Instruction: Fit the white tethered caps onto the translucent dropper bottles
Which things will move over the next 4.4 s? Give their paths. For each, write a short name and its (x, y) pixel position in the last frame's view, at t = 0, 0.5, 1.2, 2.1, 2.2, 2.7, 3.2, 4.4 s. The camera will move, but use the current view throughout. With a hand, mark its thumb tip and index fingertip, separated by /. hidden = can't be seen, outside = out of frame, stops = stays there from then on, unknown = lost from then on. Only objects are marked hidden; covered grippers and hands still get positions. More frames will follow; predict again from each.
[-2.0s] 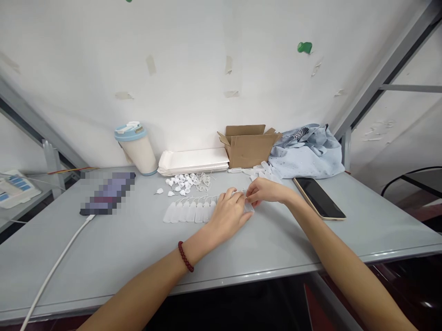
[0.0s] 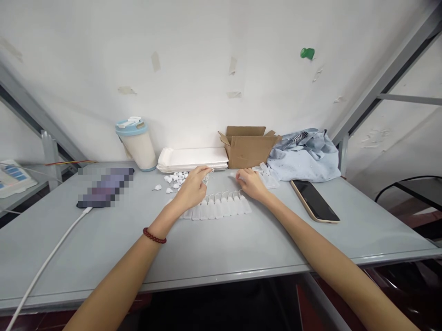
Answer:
translucent dropper bottle: (238, 181) (230, 184) (232, 182) (232, 182) (231, 182) (230, 185) (228, 190) (167, 253)
white tethered cap: (206, 178) (220, 179) (223, 180) (228, 178) (228, 177) (228, 175) (226, 180) (173, 238)
left hand: (200, 184)/(214, 171) (214, 188)/(225, 177) (219, 187)/(229, 179) (225, 192)/(236, 186) (224, 190)/(234, 183) (231, 193)/(233, 176) (230, 195)/(232, 180) (162, 263)/(177, 240)
right hand: (240, 179)/(236, 180) (229, 184)/(231, 184) (230, 185)/(225, 174) (231, 184)/(228, 176) (230, 184)/(228, 175) (231, 182)/(226, 178) (229, 183)/(222, 182) (235, 177)/(233, 181)

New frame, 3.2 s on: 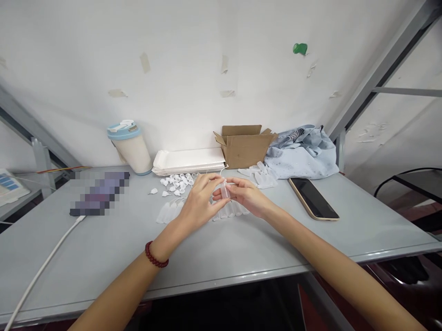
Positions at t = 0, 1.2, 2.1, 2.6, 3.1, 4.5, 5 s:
translucent dropper bottle: (224, 191) (164, 258) (166, 249) stops
translucent dropper bottle: hidden hidden hidden hidden (245, 182) (220, 193) (220, 193)
white tethered cap: (222, 181) (171, 242) (170, 233) stops
white tethered cap: hidden hidden hidden hidden (189, 178) (210, 186) (215, 188)
left hand: (227, 196)/(228, 181) (159, 270)/(174, 245) (175, 245)/(179, 226) (196, 188)/(195, 194) (191, 178)/(191, 181) (208, 186)/(210, 187) (211, 189)/(216, 192)
right hand: (224, 184)/(218, 184) (232, 177)/(230, 182) (239, 174)/(237, 176) (246, 180)/(242, 177) (251, 184)/(245, 179) (219, 198)/(215, 188) (219, 197)/(214, 187)

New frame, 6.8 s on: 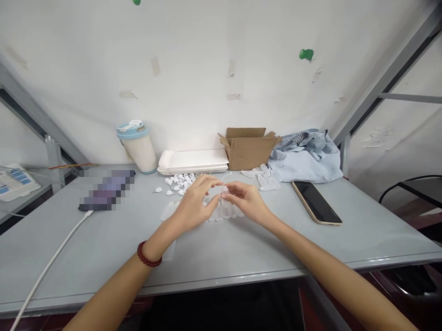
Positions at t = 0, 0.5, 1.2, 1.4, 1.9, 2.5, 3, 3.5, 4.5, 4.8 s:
translucent dropper bottle: (223, 194) (218, 209) (181, 249) stops
translucent dropper bottle: hidden hidden hidden hidden hidden hidden (245, 181) (233, 185) stops
white tethered cap: (223, 188) (219, 196) (184, 234) stops
white tethered cap: hidden hidden hidden hidden hidden hidden (199, 179) (216, 182) (222, 182) (226, 180)
left hand: (220, 196)/(224, 185) (218, 218)/(223, 199) (179, 258)/(186, 236) (178, 257)/(186, 236) (200, 184)/(202, 183) (200, 188)/(204, 184) (199, 183)/(204, 175) (212, 191)/(219, 180) (219, 194)/(227, 181) (222, 199)/(230, 187)
right hand: (221, 195)/(221, 190) (222, 196)/(220, 197) (224, 198)/(222, 200) (225, 198)/(223, 200) (241, 182)/(237, 181) (247, 183)/(243, 175) (245, 181)/(239, 180) (231, 184)/(233, 184) (227, 187)/(231, 183) (227, 188)/(226, 177)

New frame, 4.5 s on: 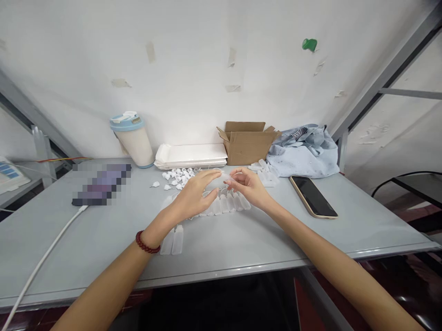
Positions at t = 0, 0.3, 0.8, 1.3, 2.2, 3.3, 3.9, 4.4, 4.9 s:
translucent dropper bottle: (230, 181) (230, 179) (230, 179) (227, 180) (224, 183) (226, 189) (222, 185) (223, 190) (200, 239)
white tethered cap: (221, 177) (225, 174) (226, 174) (225, 172) (220, 178) (222, 184) (217, 179) (224, 181) (199, 222)
left hand: (218, 188)/(226, 175) (221, 193)/(229, 181) (220, 194)/(232, 185) (218, 185)/(224, 173) (222, 180)/(223, 184) (225, 184)/(225, 191) (220, 182)/(223, 175) (227, 195)/(229, 180) (194, 246)/(203, 225)
right hand: (226, 181)/(230, 177) (226, 182)/(225, 171) (227, 181)/(226, 173) (225, 184)/(226, 175) (221, 191)/(222, 179) (221, 192)/(220, 186) (222, 190)/(216, 179) (223, 186)/(224, 180) (224, 183)/(224, 182)

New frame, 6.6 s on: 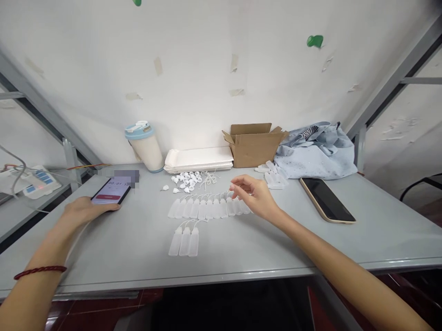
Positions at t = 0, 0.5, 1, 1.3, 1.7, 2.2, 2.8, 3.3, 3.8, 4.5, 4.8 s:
translucent dropper bottle: hidden hidden hidden hidden hidden hidden (270, 171) (271, 179) (266, 179) (234, 187) (231, 189)
white tethered cap: hidden hidden hidden hidden hidden (203, 179) (197, 178) (198, 175) (206, 175) (222, 183) (224, 186)
black smartphone with white charging cable: hidden (116, 189) (126, 192) (132, 194) stops
right hand: (231, 186)/(231, 186) (230, 187)/(230, 188) (231, 187)/(230, 187) (231, 186)/(230, 186) (238, 182)/(236, 182) (257, 175)/(252, 173) (272, 173)/(265, 171) (280, 185)/(270, 182) (266, 184)/(262, 180) (233, 191)/(232, 187) (232, 192)/(230, 188)

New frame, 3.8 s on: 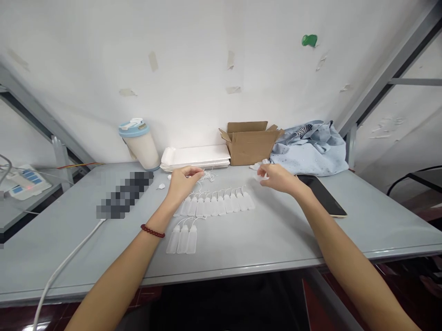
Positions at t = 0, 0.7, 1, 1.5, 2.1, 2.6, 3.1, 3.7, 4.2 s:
translucent dropper bottle: (262, 177) (231, 184) (229, 186) (228, 187) (227, 187) (227, 187) (229, 187) (225, 201) (215, 229)
white tethered cap: (204, 173) (220, 181) (221, 183) (222, 184) (222, 184) (223, 182) (226, 179) (224, 190) (214, 216)
left hand: (205, 173)/(203, 173) (221, 180)/(218, 180) (223, 183)/(221, 183) (223, 182)/(219, 183) (223, 184)/(222, 185) (223, 178)/(221, 190) (231, 195)/(230, 177) (227, 207)/(228, 189) (215, 235)/(218, 215)
right hand: (263, 181)/(258, 178) (231, 188)/(229, 185) (230, 190)/(228, 186) (231, 189)/(224, 185) (230, 191)/(223, 184) (228, 190)/(223, 183) (228, 182)/(222, 186) (222, 190)/(222, 197) (215, 219)/(214, 224)

